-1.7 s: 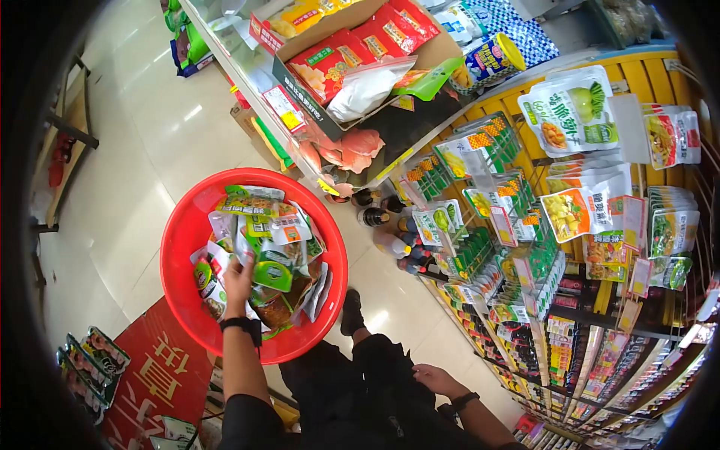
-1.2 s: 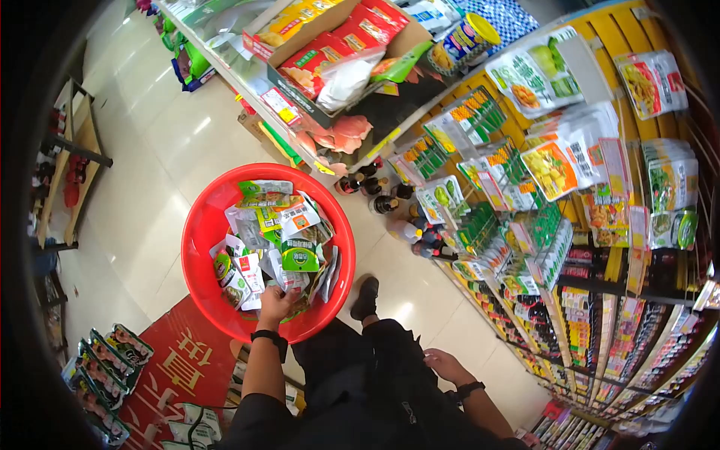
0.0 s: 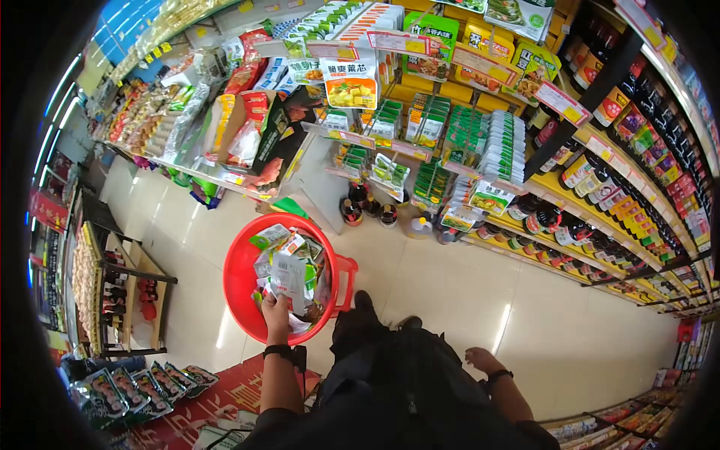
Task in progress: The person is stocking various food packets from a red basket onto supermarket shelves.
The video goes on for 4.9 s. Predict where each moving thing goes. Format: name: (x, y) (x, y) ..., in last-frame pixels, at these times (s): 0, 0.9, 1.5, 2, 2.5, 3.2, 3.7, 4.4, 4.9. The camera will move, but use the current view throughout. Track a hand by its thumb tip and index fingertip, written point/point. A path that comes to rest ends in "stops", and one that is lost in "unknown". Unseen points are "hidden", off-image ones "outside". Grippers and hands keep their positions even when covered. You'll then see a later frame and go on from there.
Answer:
white and red spicy baby cabbage packet: (289, 281) (410, 322) (460, 378) (457, 362) (459, 334) (489, 278) (487, 260) (468, 246) (451, 234)
white and red spicy baby cabbage packet: hidden (305, 283) (305, 283) (298, 277) (288, 253) (441, 249) (477, 265) (450, 236) (419, 226)
left hand: (281, 296)/(286, 295) (382, 310)/(389, 302) (320, 313)/(317, 307) (308, 302)/(299, 292) (279, 275)/(280, 262) (420, 274)/(422, 243) (484, 279)/(498, 261) (483, 279)/(477, 247) (445, 259)/(444, 228)
right hand: (466, 355)/(464, 354) (429, 318)/(420, 310) (462, 381)/(465, 382) (464, 367)/(468, 366) (468, 337)/(471, 338) (515, 295)/(512, 284) (516, 279)/(513, 272) (498, 272)/(502, 270) (458, 252)/(454, 233)

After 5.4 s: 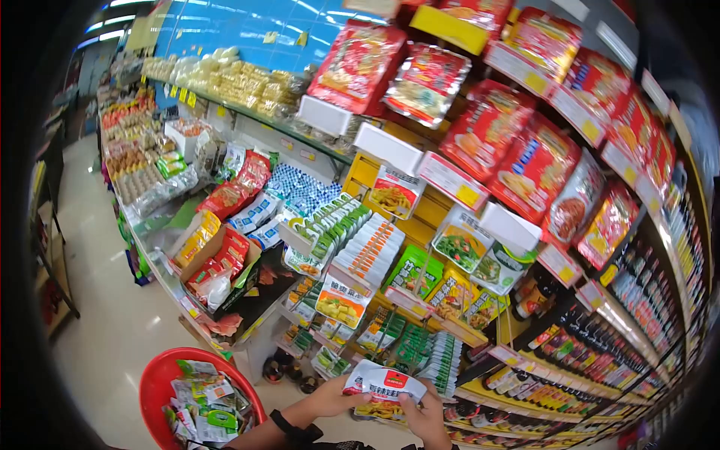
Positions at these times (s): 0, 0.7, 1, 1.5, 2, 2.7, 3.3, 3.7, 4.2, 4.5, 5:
white and red spicy baby cabbage packet: (386, 390) (349, 286) (359, 222) (363, 205) (361, 205) (367, 182) stops
white and red spicy baby cabbage packet: (354, 384) (297, 342) (296, 335) (303, 336) (305, 336) (299, 340) (312, 302) (368, 205) (379, 198) (374, 201) (359, 213)
left hand: (370, 398)/(374, 384) (290, 352)/(296, 344) (289, 344)/(295, 337) (297, 346)/(301, 338) (298, 345)/(302, 338) (294, 350)/(299, 343) (310, 331)/(318, 315) (299, 335)/(307, 331) (305, 348)/(310, 346) (306, 352)/(311, 349) (305, 355)/(309, 352)
right hand: (399, 396)/(404, 384) (374, 268)/(380, 241) (387, 200)/(389, 172) (398, 190)/(404, 164) (389, 182)/(396, 163) (393, 214)/(399, 198) (331, 296)/(312, 276) (381, 194)/(388, 169) (396, 180)/(403, 166) (391, 179)/(399, 165) (376, 186)/(386, 165)

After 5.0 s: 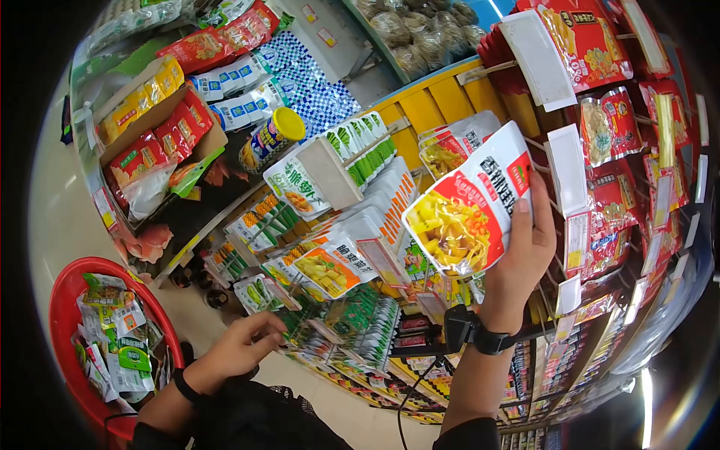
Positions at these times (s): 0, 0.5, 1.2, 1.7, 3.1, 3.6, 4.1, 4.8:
white and red spicy baby cabbage packet: (472, 205) (497, 200) (497, 202) (483, 216) (488, 202) (463, 160) stops
left hand: (279, 339)/(283, 332) (278, 336)/(281, 330) (276, 335)/(281, 330) (279, 333)/(284, 325) (579, 183)/(602, 182) (498, 245)/(531, 229) (164, 260)/(172, 257) (259, 392)/(263, 385)
right hand: (528, 199)/(538, 173) (545, 205)/(546, 182) (544, 202)/(542, 182) (544, 217)/(549, 192) (555, 207)/(558, 182) (477, 210)/(484, 185) (466, 374)/(469, 339) (410, 432)/(410, 407)

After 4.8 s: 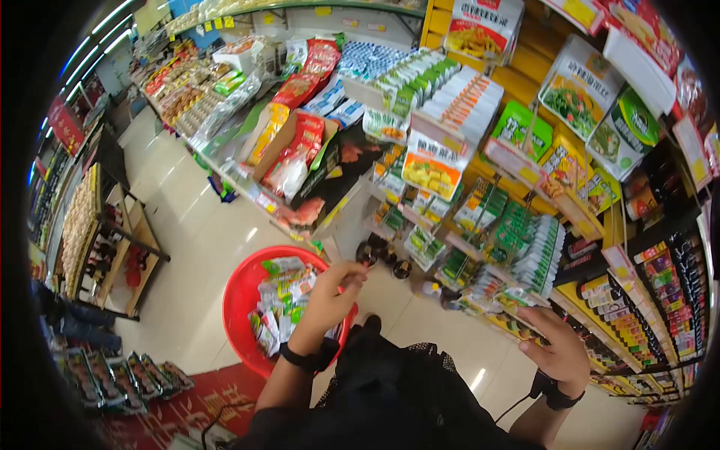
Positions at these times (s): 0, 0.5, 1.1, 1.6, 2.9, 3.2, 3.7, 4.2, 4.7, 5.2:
green-edged clear packet of brown pickles: hidden hidden hidden hidden (432, 321) (357, 287) (308, 281) (459, 319) (504, 368) (556, 384)
white packet with a green logo: hidden hidden hidden hidden (458, 383) (438, 363) (315, 360) hidden hidden hidden
left hand: (359, 281)/(365, 275) (291, 375)/(290, 372) (320, 343)/(314, 337) (326, 338)/(322, 338) (399, 361)/(405, 351) (334, 311)/(339, 305) (293, 311)/(300, 304) (425, 372)/(439, 358) (461, 362)/(479, 350) (528, 434)/(561, 391)
right hand: (520, 349)/(523, 311) (490, 397)/(492, 393) (474, 388)/(475, 380) (437, 437)/(439, 431) (442, 361)/(439, 344) (435, 352)/(428, 348) (368, 337)/(369, 325) (447, 345)/(430, 318) (513, 381)/(509, 355) (523, 411)/(543, 371)

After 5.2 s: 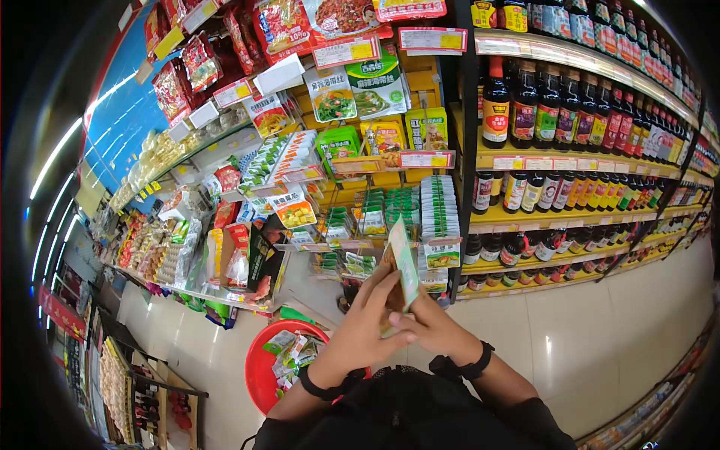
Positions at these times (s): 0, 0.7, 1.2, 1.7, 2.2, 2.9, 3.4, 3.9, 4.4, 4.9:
green-edged clear packet of brown pickles: (398, 276) (314, 283) (220, 200) (210, 176) (203, 159) (211, 157) (209, 160) (205, 157) (203, 157) (225, 148)
left hand: (410, 332)/(394, 276) (268, 267)/(272, 256) (188, 180)/(188, 173) unknown
right hand: (393, 314)/(393, 275) (404, 329)/(378, 309) (371, 282)/(362, 280) unknown

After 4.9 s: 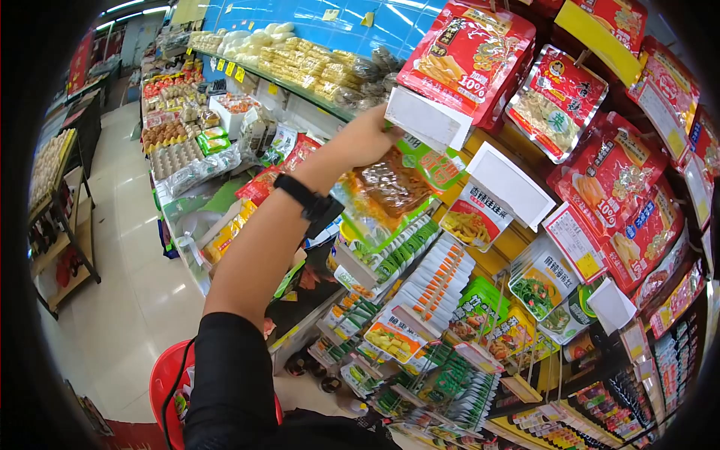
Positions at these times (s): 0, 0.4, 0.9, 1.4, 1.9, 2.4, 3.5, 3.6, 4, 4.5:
green-edged clear packet of brown pickles: (396, 183) (427, 184) stops
green and white shredded kelp packet: hidden hidden hidden (229, 419) (229, 419) (229, 419) (225, 402) (227, 405) (232, 415) outside
left hand: (403, 133)/(409, 118) (427, 151)/(431, 143) (367, 169)/(373, 162) (212, 372)/(215, 369) (219, 441)/(220, 439) (231, 422)/(225, 418) (219, 403)/(219, 398) (218, 399)/(218, 392) (225, 398)/(224, 395) outside
right hand: (401, 439)/(397, 440) (400, 443)/(396, 445) outside outside outside outside outside outside outside outside

